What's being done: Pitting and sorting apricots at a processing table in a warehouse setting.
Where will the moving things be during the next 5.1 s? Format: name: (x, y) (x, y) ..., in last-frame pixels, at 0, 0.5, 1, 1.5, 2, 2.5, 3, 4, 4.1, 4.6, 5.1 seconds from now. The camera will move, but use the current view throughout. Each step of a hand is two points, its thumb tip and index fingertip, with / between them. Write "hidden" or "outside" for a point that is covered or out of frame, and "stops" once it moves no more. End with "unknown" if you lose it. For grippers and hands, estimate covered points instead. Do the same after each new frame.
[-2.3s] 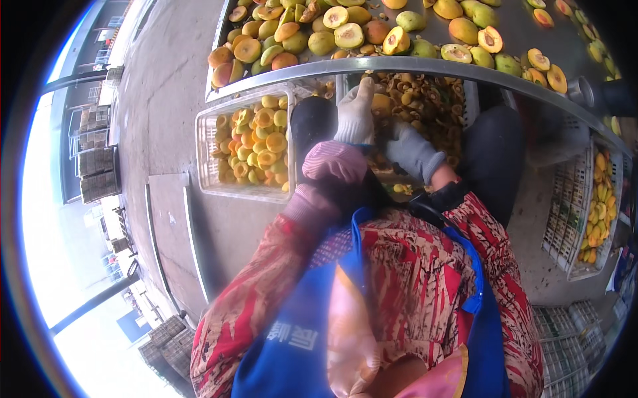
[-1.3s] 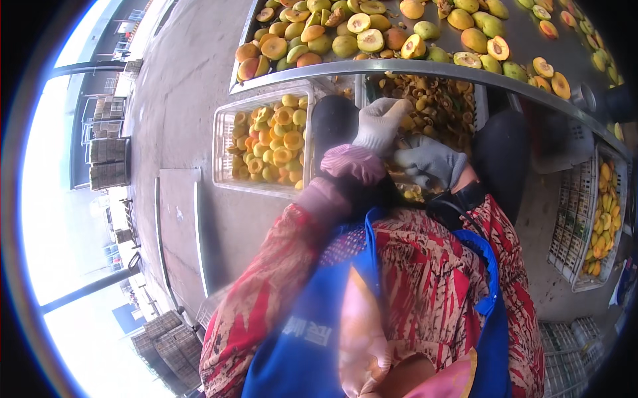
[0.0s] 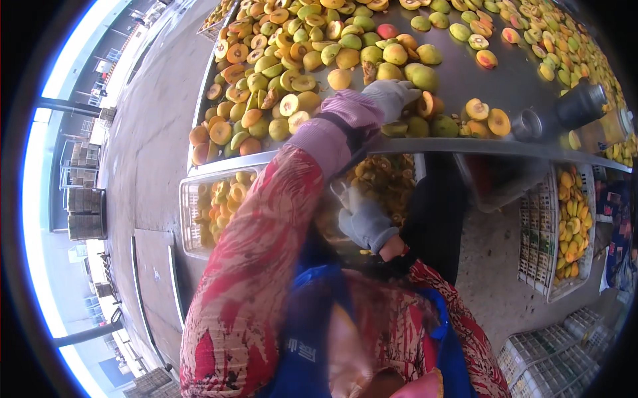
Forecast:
metal pitting tool: (340, 191) (346, 169) (333, 187) hidden hidden hidden (343, 200) (340, 169) (330, 179) (332, 191) (343, 170)
yellow-orange apricot half: hidden (328, 145) (323, 176) (327, 177) (332, 185) (335, 190) (266, 176) hidden hidden hidden hidden
yellow apricot half: (346, 118) (346, 118) (346, 118) (346, 118) (346, 118) (346, 118) (346, 118) (317, 155) (316, 170) (321, 185) (330, 186)
left hand: (403, 110)/(419, 93) (306, 121)/(328, 118) (306, 162)/(312, 153) (315, 162)/(325, 163) (316, 165)/(331, 169) (319, 165)/(339, 174) (261, 156)/(261, 153) (302, 135)/(312, 130) (293, 150)/(316, 149) (297, 167)/(319, 164) (323, 170)/(327, 166)
right hand: (346, 209)/(350, 200) (341, 187)/(344, 184) (322, 204)/(332, 192) (322, 211)/(321, 203) (324, 218)/(327, 214) (334, 225)/(345, 235) (350, 209)/(348, 210) (340, 193)/(343, 189) (333, 199)/(338, 191) (333, 207)/(338, 195) (338, 183)/(339, 176)

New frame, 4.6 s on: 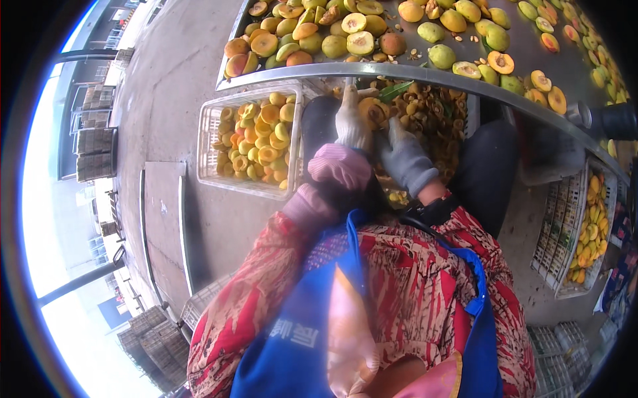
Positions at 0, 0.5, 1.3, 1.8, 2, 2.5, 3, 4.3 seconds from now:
metal pitting tool: (381, 121) (400, 100) (380, 120) (380, 125) (381, 124) hidden hidden (389, 106)
yellow apricot half: (372, 112) (382, 114) (373, 115) (377, 117) (377, 114) (377, 116) (385, 124) hidden
left hand: (349, 88)/(373, 91) (379, 95)/(382, 93) (344, 92)/(372, 97) (358, 93)/(377, 101) (361, 89)/(377, 97) (362, 85)/(381, 101) (366, 89)/(389, 107) (421, 29)/(418, 13)
right hand: (380, 138)/(386, 128) (393, 112)/(394, 106) (379, 139)/(388, 135) (375, 137)/(374, 138) (372, 146)/(376, 133) (375, 144)/(370, 145) (386, 162)/(394, 166) (393, 131)/(396, 117)

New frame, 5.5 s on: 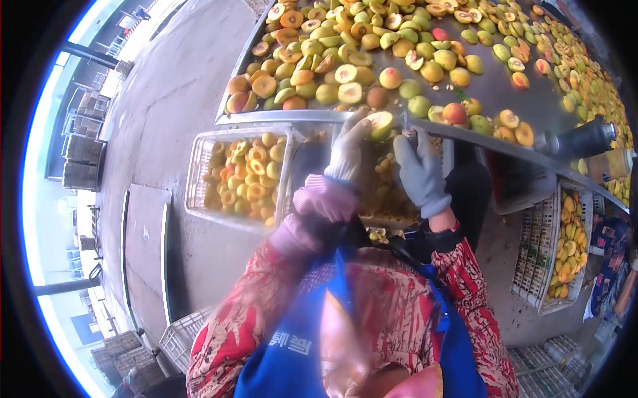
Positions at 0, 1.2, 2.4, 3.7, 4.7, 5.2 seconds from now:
metal pitting tool: (408, 129) (365, 165) hidden hidden (376, 177) (383, 169)
pale green apricot half: (379, 125) (361, 156) (362, 158) (373, 174) hidden hidden
left hand: (368, 121)/(376, 109) (346, 137)/(351, 138) (350, 139)/(358, 146) (372, 157)/(376, 165) (311, 108)/(304, 101) (360, 72)/(348, 65)
right hand: (394, 143)/(397, 125) (361, 174)/(362, 173) (355, 190)/(351, 185) (368, 209)/(372, 211) (371, 185)/(373, 176) (372, 185)/(374, 172)

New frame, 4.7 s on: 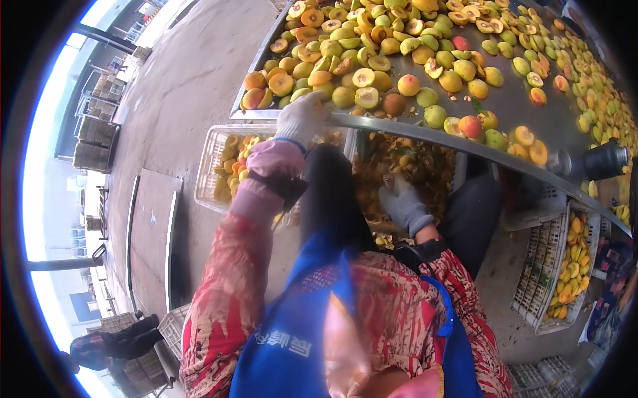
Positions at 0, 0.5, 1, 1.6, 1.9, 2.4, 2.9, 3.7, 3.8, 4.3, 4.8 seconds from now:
metal pitting tool: (389, 182) (396, 175) (405, 166) (415, 148) (398, 153) (387, 167) (380, 173) hidden hidden hidden hidden
yellow-orange apricot half: hidden hidden (456, 88) (396, 125) (386, 152) (381, 160) (375, 164) stops
left hand: (329, 108)/(322, 100) (380, 75)/(369, 67) (457, 92)/(460, 76) (379, 105)/(400, 114) (379, 144)/(384, 141) (366, 139)/(381, 138) (361, 144)/(371, 145) (371, 139)/(381, 145) (372, 138)/(381, 148) (371, 137)/(384, 154) (368, 143)/(385, 154)
right hand: (383, 189)/(385, 180) (384, 189)/(388, 177) (397, 174)/(400, 166) (404, 164)/(404, 158) (390, 167)/(393, 165) (382, 184)/(388, 181) (374, 187)/(377, 182) (373, 187)/(369, 189) (375, 192)/(372, 190) (370, 196)/(366, 197) (372, 201)/(369, 205)

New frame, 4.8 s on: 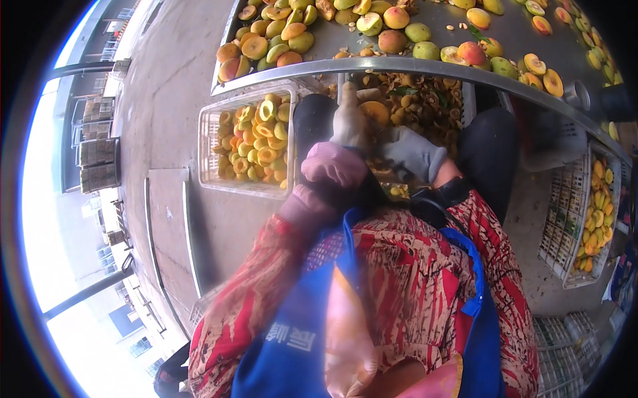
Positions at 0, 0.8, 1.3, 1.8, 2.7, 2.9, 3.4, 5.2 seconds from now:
metal pitting tool: hidden hidden (412, 134) hidden hidden hidden (465, 105) (372, 107)
yellow-orange apricot half: (374, 113) (392, 122) (388, 105) (368, 96) hidden hidden hidden hidden
red and yellow apricot half: (472, 54) (472, 54) (472, 54) (472, 54) (465, 42) hidden hidden hidden
left hand: (358, 88)/(380, 97) (392, 104)/(397, 116) (362, 74)/(390, 83) (347, 69)/(364, 76) (480, 38)/(488, 32) (536, 95)/(541, 93) (476, 22)/(468, 17) (342, 76)/(362, 78)
right hand: (372, 150)/(370, 155) (393, 163)/(389, 167) (405, 154)/(402, 159) (408, 137)/(405, 117) (427, 108)/(430, 105) (438, 108)/(443, 100) (443, 108)/(442, 102) (369, 121)/(376, 117)

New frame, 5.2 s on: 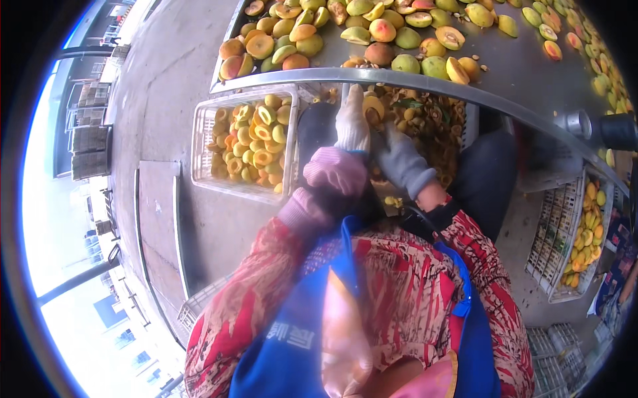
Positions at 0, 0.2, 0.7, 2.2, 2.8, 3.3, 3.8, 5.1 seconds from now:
metal pitting tool: (377, 120) hidden hidden (417, 98) (402, 117) (407, 110) (388, 124) (384, 129)
yellow-green apricot half: (356, 35) (356, 35) (356, 35) (399, 91) (378, 118) (386, 114) (370, 111) (378, 121)
left hand: (350, 86)/(369, 89) (354, 87)/(371, 94) (368, 95)/(381, 104) (402, 79)/(400, 76) (354, 95)/(377, 92) (374, 98)/(384, 93) (348, 92)/(366, 90) (358, 93)/(377, 102)
right hand: (373, 135)/(379, 130) (372, 133)/(371, 139) (375, 137)/(374, 156) (408, 109)/(403, 101) (388, 135)/(387, 137) (395, 128)/(395, 123) (382, 141)/(388, 138) (382, 151)/(384, 138)

